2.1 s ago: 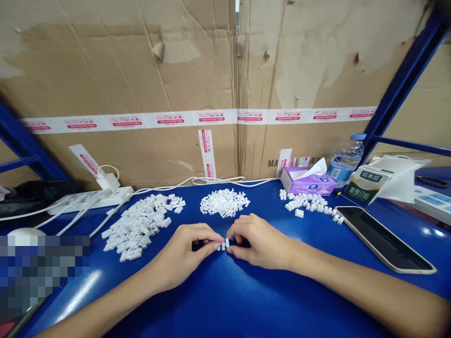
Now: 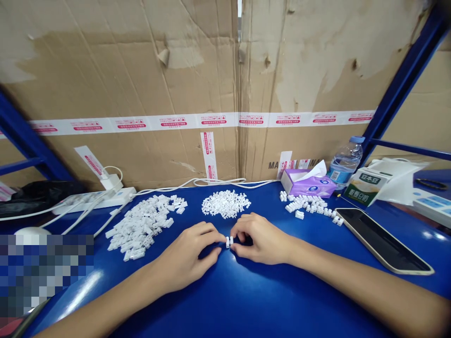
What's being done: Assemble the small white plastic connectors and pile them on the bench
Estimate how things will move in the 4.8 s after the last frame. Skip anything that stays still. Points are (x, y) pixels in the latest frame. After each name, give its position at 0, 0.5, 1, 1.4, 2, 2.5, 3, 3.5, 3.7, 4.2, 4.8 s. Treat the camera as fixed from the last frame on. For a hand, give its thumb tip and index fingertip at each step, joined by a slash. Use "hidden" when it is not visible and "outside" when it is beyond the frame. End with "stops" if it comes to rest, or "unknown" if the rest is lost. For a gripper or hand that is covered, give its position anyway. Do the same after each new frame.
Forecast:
small white plastic connector: (230, 241) (229, 239) (231, 236) (231, 236) (231, 236) (231, 236) (251, 221) hidden hidden hidden hidden
small white plastic connector: hidden hidden hidden hidden hidden hidden hidden hidden hidden (169, 223) (203, 231)
left hand: (218, 248)/(232, 245) (218, 247)/(232, 237) (218, 243)/(223, 231) (220, 247)/(224, 226) (223, 250)/(223, 223) (223, 251)/(223, 223) (223, 251)/(223, 223) (222, 252)/(223, 225) (208, 235)/(210, 223) (161, 224)/(178, 218) (204, 235)/(219, 231)
right hand: (235, 249)/(233, 244) (234, 243)/(233, 240) (232, 247)/(236, 234) (232, 258)/(237, 223) (228, 251)/(232, 220) (230, 251)/(232, 220) (252, 225)/(248, 225) (288, 204)/(284, 204) (287, 205)/(284, 205) (268, 208)/(264, 203) (263, 212)/(257, 209)

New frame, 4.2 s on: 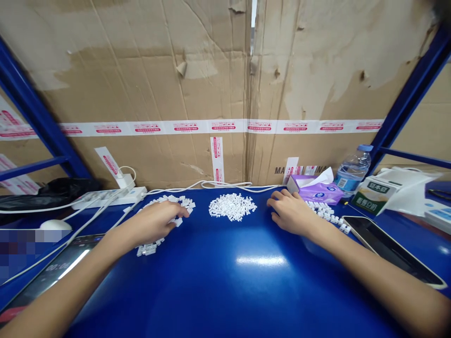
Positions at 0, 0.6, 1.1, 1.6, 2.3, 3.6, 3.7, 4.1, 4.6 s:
small white plastic connector: (178, 222) (212, 231) (218, 236) (222, 239) (228, 245) (233, 250) stops
left hand: (171, 222)/(187, 218) (213, 235)/(226, 232) (218, 238)/(224, 230) (220, 240)/(222, 240) (226, 247)/(229, 246) (233, 256)/(234, 254) stops
right hand: (274, 212)/(270, 207) (269, 216)/(263, 213) (264, 214)/(253, 210) (260, 220)/(257, 224) (251, 235)/(240, 235) (240, 252)/(236, 256) (240, 253)/(235, 257) (239, 256)/(235, 258) (240, 256)/(235, 257)

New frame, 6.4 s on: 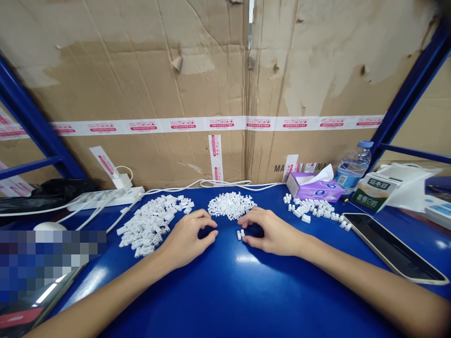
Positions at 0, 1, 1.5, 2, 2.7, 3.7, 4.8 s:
small white plastic connector: (240, 235) (241, 234) (241, 234) (242, 233) (242, 233) (233, 246) (232, 250)
tiny white plastic insert: hidden hidden (208, 222) hidden hidden (229, 247) (230, 251)
left hand: (216, 231)/(220, 230) (214, 221)/(210, 226) (207, 222)/(213, 224) (208, 223)/(214, 227) (209, 222)/(214, 229) (229, 240)/(234, 249) (232, 242)/(235, 251)
right hand: (245, 239)/(239, 229) (245, 240)/(241, 234) (245, 240)/(241, 234) (245, 240)/(242, 234) (245, 240)/(242, 234) (237, 256)/(235, 247) (234, 261)/(233, 250)

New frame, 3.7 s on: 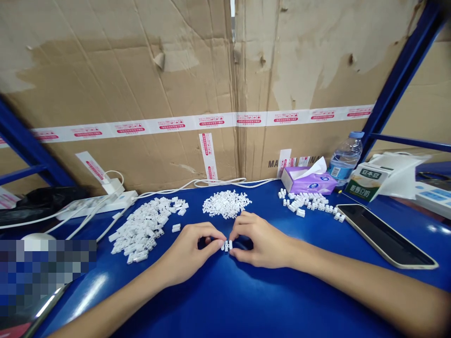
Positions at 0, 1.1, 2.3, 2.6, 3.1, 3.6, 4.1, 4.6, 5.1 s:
small white plastic connector: (228, 246) (227, 249) (226, 249) (227, 250) (231, 236) (235, 229) stops
left hand: (223, 240)/(229, 249) (226, 242)/(230, 251) (226, 243)/(227, 252) (225, 245)/(225, 253) (224, 240)/(227, 242) (218, 242)/(224, 229) (226, 252)/(225, 224) (227, 257)/(226, 224) unknown
right hand: (232, 255)/(230, 247) (228, 261)/(227, 250) (229, 257)/(225, 248) (230, 258)/(226, 250) (235, 241)/(233, 236) (238, 235)/(236, 227) (240, 233)/(240, 222) (237, 242)/(237, 215) (237, 242)/(237, 216)

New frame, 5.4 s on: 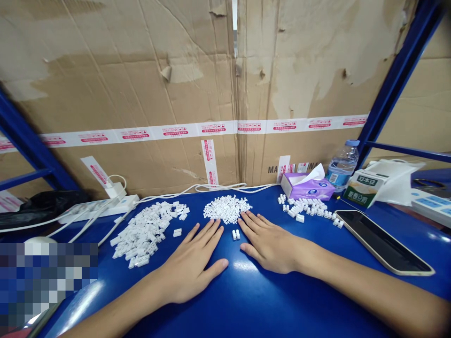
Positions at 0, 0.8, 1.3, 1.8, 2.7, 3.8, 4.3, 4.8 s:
small white plastic connector: (236, 235) (266, 221) (284, 204) hidden hidden hidden hidden hidden
small white plastic connector: (178, 232) (178, 232) (178, 232) (178, 232) (210, 237) (223, 243) stops
left hand: (227, 262)/(229, 228) (226, 262)/(228, 228) (218, 246)/(219, 227) (169, 229)/(184, 225) (213, 239)/(215, 242) (219, 244)/(225, 236) (222, 246)/(227, 241) (221, 245)/(226, 245)
right hand: (239, 247)/(237, 221) (265, 225)/(262, 227) (288, 207)/(282, 209) (272, 209)/(267, 210) (260, 216)/(257, 217) (248, 225)/(234, 220) (246, 228)/(245, 231) (247, 231)/(240, 229)

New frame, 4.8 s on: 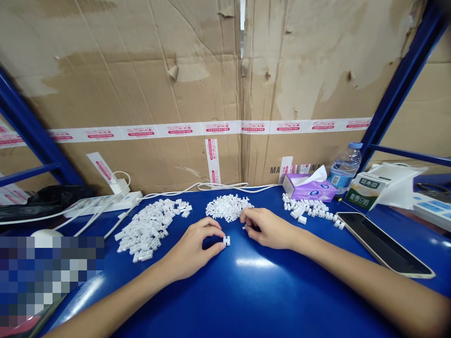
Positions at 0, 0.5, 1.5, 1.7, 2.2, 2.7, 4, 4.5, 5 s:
small white plastic connector: (227, 240) (228, 243) (232, 247) (232, 248) (232, 248) (232, 247) (239, 231) stops
tiny white plastic insert: (244, 228) (241, 233) (235, 245) hidden hidden hidden hidden hidden hidden
left hand: (224, 243)/(228, 242) (226, 246)/(229, 244) (228, 253)/(232, 251) (229, 253)/(232, 253) (228, 253)/(232, 252) (228, 250)/(233, 248) (222, 245)/(226, 230) (222, 245)/(225, 231) (210, 228)/(215, 221)
right hand: (249, 229)/(242, 228) (244, 236)/(238, 241) (235, 244)/(230, 249) (235, 244)/(231, 250) (234, 245)/(230, 245) (234, 245)/(229, 238) (244, 234)/(239, 233) stops

